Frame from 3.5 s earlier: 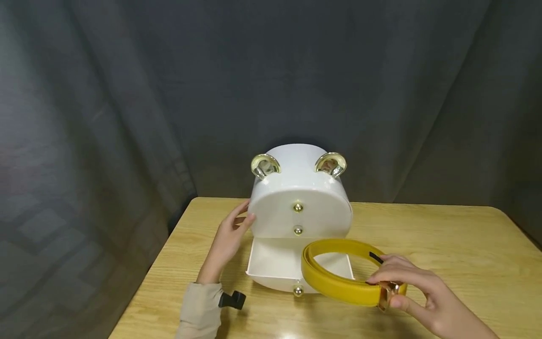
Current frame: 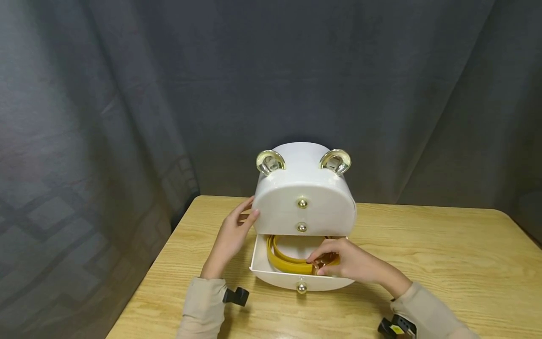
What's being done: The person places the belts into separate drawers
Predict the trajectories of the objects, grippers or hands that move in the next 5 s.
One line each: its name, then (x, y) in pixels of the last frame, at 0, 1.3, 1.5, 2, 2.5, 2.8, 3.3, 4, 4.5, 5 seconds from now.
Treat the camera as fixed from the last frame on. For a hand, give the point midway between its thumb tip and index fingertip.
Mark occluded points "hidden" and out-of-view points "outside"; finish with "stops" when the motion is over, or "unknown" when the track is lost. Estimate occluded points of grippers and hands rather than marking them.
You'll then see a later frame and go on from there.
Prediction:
white drawer with gold knob: (302, 266) (302, 266) (302, 266) (302, 266) (302, 266) (302, 266) (303, 266) (304, 262) (303, 259) (303, 253)

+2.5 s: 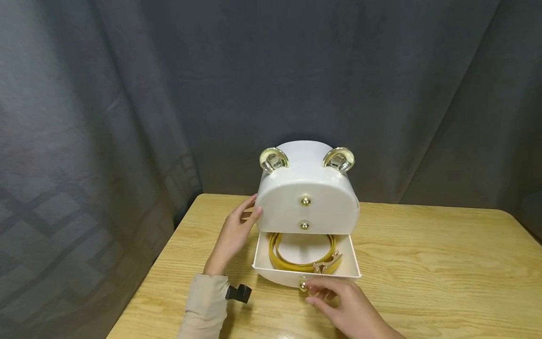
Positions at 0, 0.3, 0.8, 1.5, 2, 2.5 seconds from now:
white drawer with gold knob: (305, 265) (305, 265) (305, 264) (307, 260) (306, 257) (306, 251)
right hand: (307, 297) (305, 295) (303, 292) (307, 285) (306, 278) (307, 268)

